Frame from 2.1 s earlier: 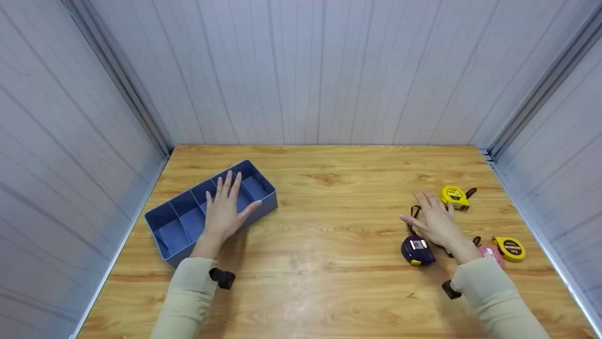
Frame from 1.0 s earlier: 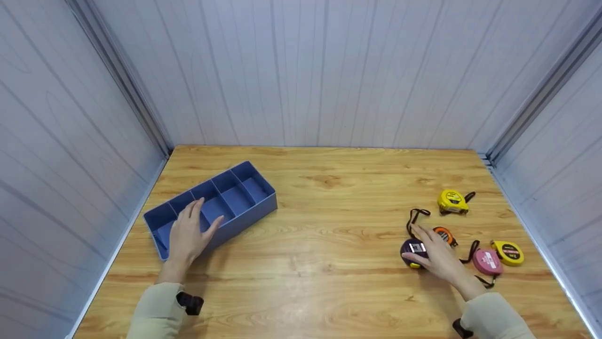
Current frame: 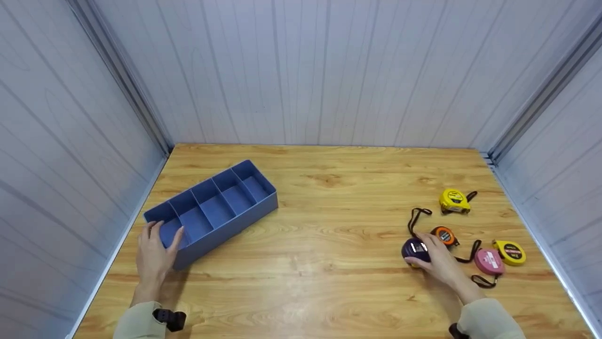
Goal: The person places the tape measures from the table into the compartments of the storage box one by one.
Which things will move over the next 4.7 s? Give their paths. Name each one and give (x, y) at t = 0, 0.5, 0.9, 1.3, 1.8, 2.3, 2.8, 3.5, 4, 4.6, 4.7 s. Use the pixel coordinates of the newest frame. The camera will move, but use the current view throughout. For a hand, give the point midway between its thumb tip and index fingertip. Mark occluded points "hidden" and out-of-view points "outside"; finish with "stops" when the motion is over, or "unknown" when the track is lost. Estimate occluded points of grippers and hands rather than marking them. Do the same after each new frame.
blue divided storage box: (212, 214) (212, 214) (212, 214) (212, 214) (212, 213) (211, 213) (212, 213) (221, 209) (232, 207) (248, 204) (251, 204)
left hand: (170, 224) (159, 227) (153, 232) (149, 233) (150, 235) (152, 237) (152, 240) (161, 233) (173, 228) (189, 222) (193, 221)

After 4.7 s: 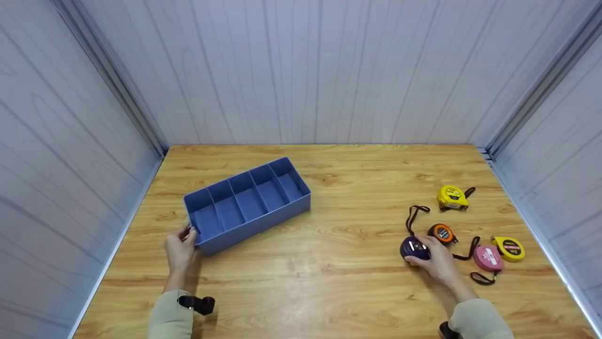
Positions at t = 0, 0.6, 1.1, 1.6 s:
blue divided storage box: (247, 205) (264, 203) (278, 201) (293, 199)
left hand: (189, 224) (205, 219) (220, 214) (234, 211)

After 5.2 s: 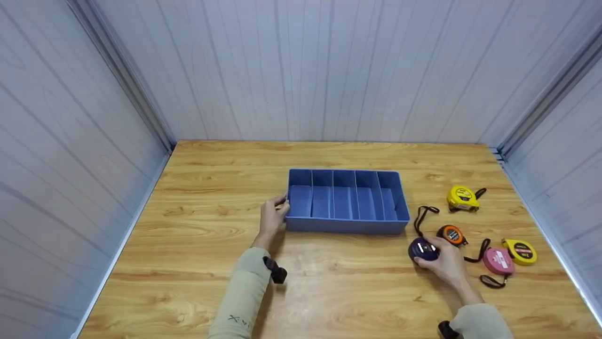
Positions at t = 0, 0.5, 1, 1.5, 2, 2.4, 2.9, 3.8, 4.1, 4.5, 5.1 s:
dark navy tape measure: (423, 250) (424, 250) (425, 249) (424, 248) (420, 249) (414, 250) (403, 250) (381, 247) (373, 246) (365, 244) (351, 243)
right hand: (417, 245) (418, 245) (419, 245) (417, 244) (413, 246) (405, 247) (394, 248) (372, 244) (365, 242) (357, 241) (342, 239)

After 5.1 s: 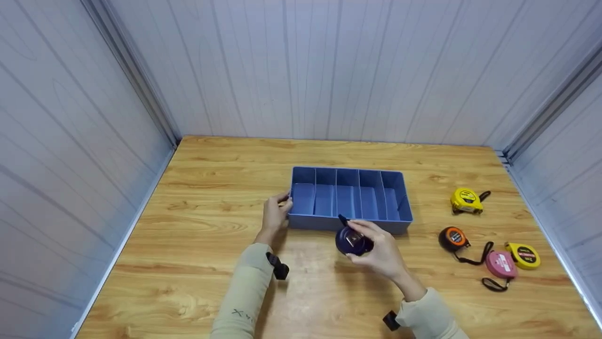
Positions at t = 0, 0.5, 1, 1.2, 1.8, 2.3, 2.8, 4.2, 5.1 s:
dark navy tape measure: (353, 241) (340, 237) (330, 233) (326, 230) (320, 220) (317, 212) (313, 204) (309, 187) (307, 187)
right hand: (344, 238) (332, 234) (322, 230) (319, 227) (314, 216) unknown

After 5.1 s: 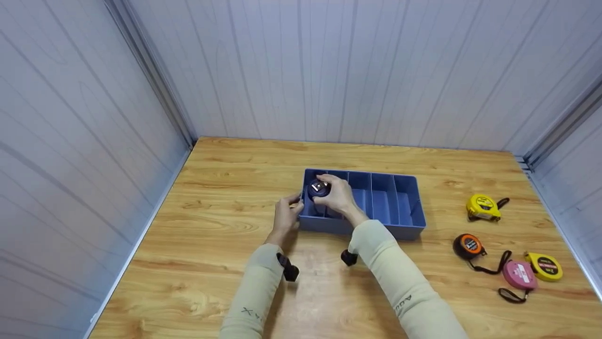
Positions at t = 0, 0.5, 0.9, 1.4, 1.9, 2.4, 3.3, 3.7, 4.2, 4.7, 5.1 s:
right hand: (312, 185) (312, 186) (310, 190) (307, 196) (309, 198) (314, 194) (324, 189) (334, 189) (344, 196) (358, 206) (368, 211)

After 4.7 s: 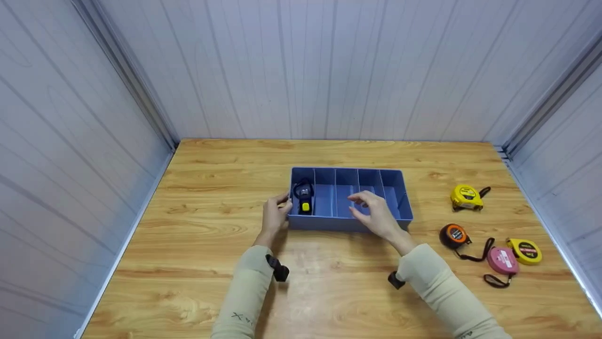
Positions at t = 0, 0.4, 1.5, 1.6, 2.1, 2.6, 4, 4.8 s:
right hand: (346, 203) (357, 207) (393, 210) (397, 210) (417, 211) (438, 212) (454, 228) (451, 232)

